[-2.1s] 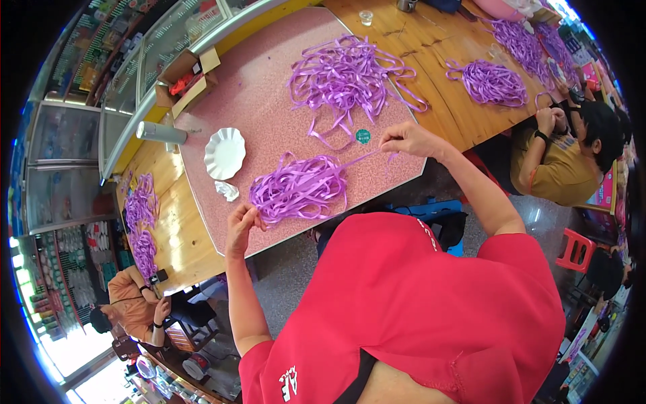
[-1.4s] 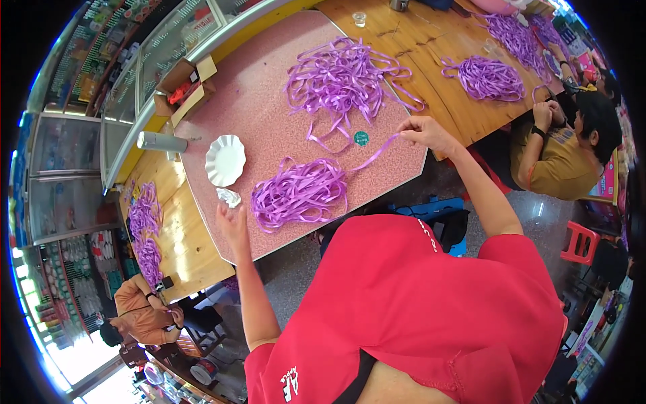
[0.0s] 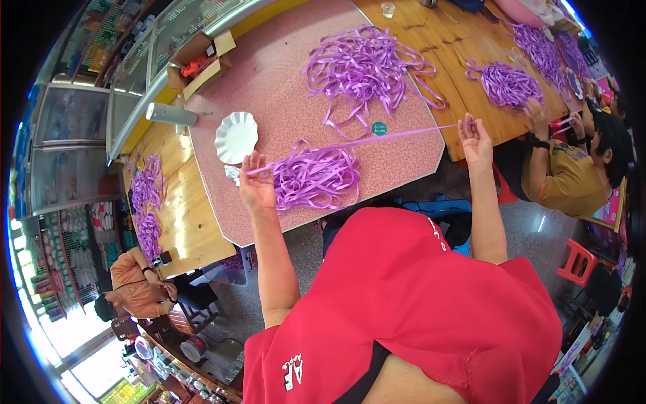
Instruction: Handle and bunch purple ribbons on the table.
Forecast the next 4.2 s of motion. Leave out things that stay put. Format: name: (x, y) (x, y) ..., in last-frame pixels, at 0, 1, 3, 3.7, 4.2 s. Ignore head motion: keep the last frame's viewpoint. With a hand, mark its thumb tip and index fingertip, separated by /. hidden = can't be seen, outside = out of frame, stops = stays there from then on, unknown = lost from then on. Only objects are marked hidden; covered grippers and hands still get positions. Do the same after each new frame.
purple satin ribbon: (353, 143) (370, 156) (329, 121) (359, 122) (356, 136)
left hand: (240, 169)/(246, 155) (247, 172)/(258, 174) (348, 125)/(367, 116) (231, 150)/(240, 139) (348, 169)/(349, 174)
right hand: (478, 121)/(475, 119) (495, 114)/(489, 107) (417, 138)/(408, 130) (479, 114)/(472, 103) (448, 111)/(439, 95)

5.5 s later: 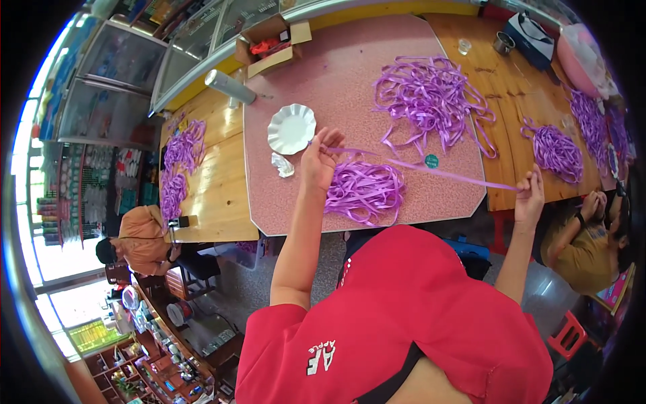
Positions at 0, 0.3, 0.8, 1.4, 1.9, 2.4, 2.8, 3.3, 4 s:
purple satin ribbon: (424, 170) (421, 184) (434, 161) (415, 166) (420, 154) (415, 152) (413, 159) (414, 164) (400, 183)
left hand: (317, 135)/(329, 128) (380, 143)/(399, 144) (311, 129)/(330, 116) (438, 190)/(455, 197) (404, 149)/(421, 139) (317, 142)/(327, 135) (301, 145)/(309, 138) (300, 141)/(307, 133) (397, 171)/(392, 173)
right hand: (535, 177)/(536, 165) (460, 152)/(451, 139) (546, 151)/(545, 128) (487, 160)/(484, 144) (485, 171)/(484, 158) (522, 174)/(523, 164) (528, 181)/(529, 173) (527, 179)/(524, 169) (408, 169)/(400, 160)

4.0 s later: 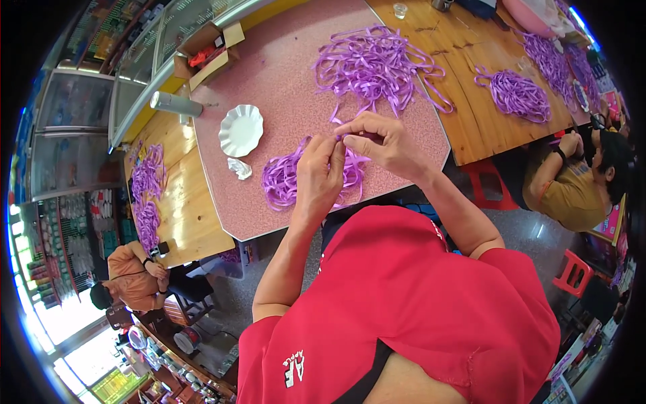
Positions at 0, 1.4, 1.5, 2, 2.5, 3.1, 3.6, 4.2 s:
purple satin ribbon: (348, 157) (361, 177) (363, 172) (362, 177) (362, 179) (356, 173) (348, 170) (351, 179)
left hand: (343, 146)/(338, 149) (343, 153)/(342, 146) (344, 153)/(344, 147) (347, 154)/(347, 150) (347, 154)/(345, 148) (349, 156)/(346, 152) (339, 157)/(335, 147) (343, 164)/(339, 151)
right hand: (351, 140)/(342, 134) (352, 141)/(337, 136) (354, 140)/(344, 137) (357, 148)/(355, 144) (361, 153)/(357, 148) (361, 148)/(355, 145) (352, 152)/(346, 151) (355, 158)/(348, 158)

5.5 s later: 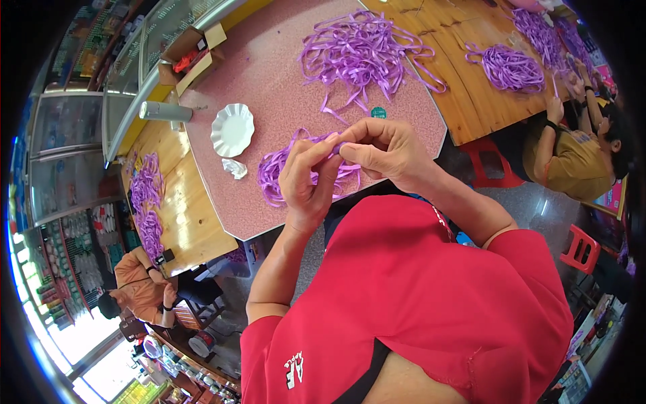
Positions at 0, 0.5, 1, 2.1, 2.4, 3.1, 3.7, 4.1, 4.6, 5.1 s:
purple satin ribbon: (346, 169) (345, 167) (349, 169) (348, 160) (347, 160) (346, 168) (344, 172) (347, 184) (349, 185) (350, 173)
left hand: (342, 157)/(335, 143) (333, 151)/(336, 149) (334, 152)/(342, 152) (332, 140)/(340, 161) (323, 138)/(339, 156) (318, 143)/(336, 160) (328, 161)/(335, 152) (338, 168)/(336, 165) (334, 169)/(347, 174) (325, 150)/(341, 160)
right hand: (347, 148)/(340, 146) (349, 154)/(345, 144) (350, 156)/(351, 148) (350, 146)/(347, 136) (346, 142)/(343, 135) (346, 148)/(336, 140) (349, 160)/(341, 150) (352, 173)/(346, 162) (355, 175)/(351, 171) (352, 156)/(341, 149)

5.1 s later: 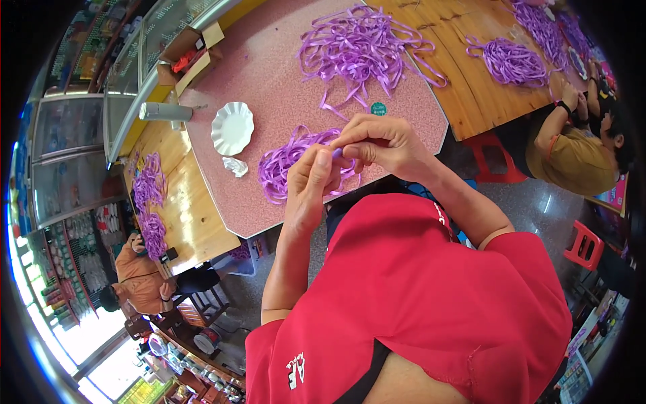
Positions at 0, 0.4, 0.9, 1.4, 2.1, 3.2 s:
purple satin ribbon: (346, 172) (327, 170) hidden hidden hidden hidden
purple satin ribbon: (335, 110) (335, 110) (330, 111) (316, 95) (343, 101) (283, 81)
left hand: (320, 149)/(337, 158) (301, 155)/(304, 154) (303, 175)/(297, 166) (320, 118)/(312, 100) (294, 108)/(299, 105) (260, 136)/(233, 128)
right hand: (348, 155)/(336, 148) (353, 121)/(351, 118) (334, 112)/(338, 107) (337, 102)/(334, 100) (414, 65)/(409, 62) (362, 76)/(354, 70)

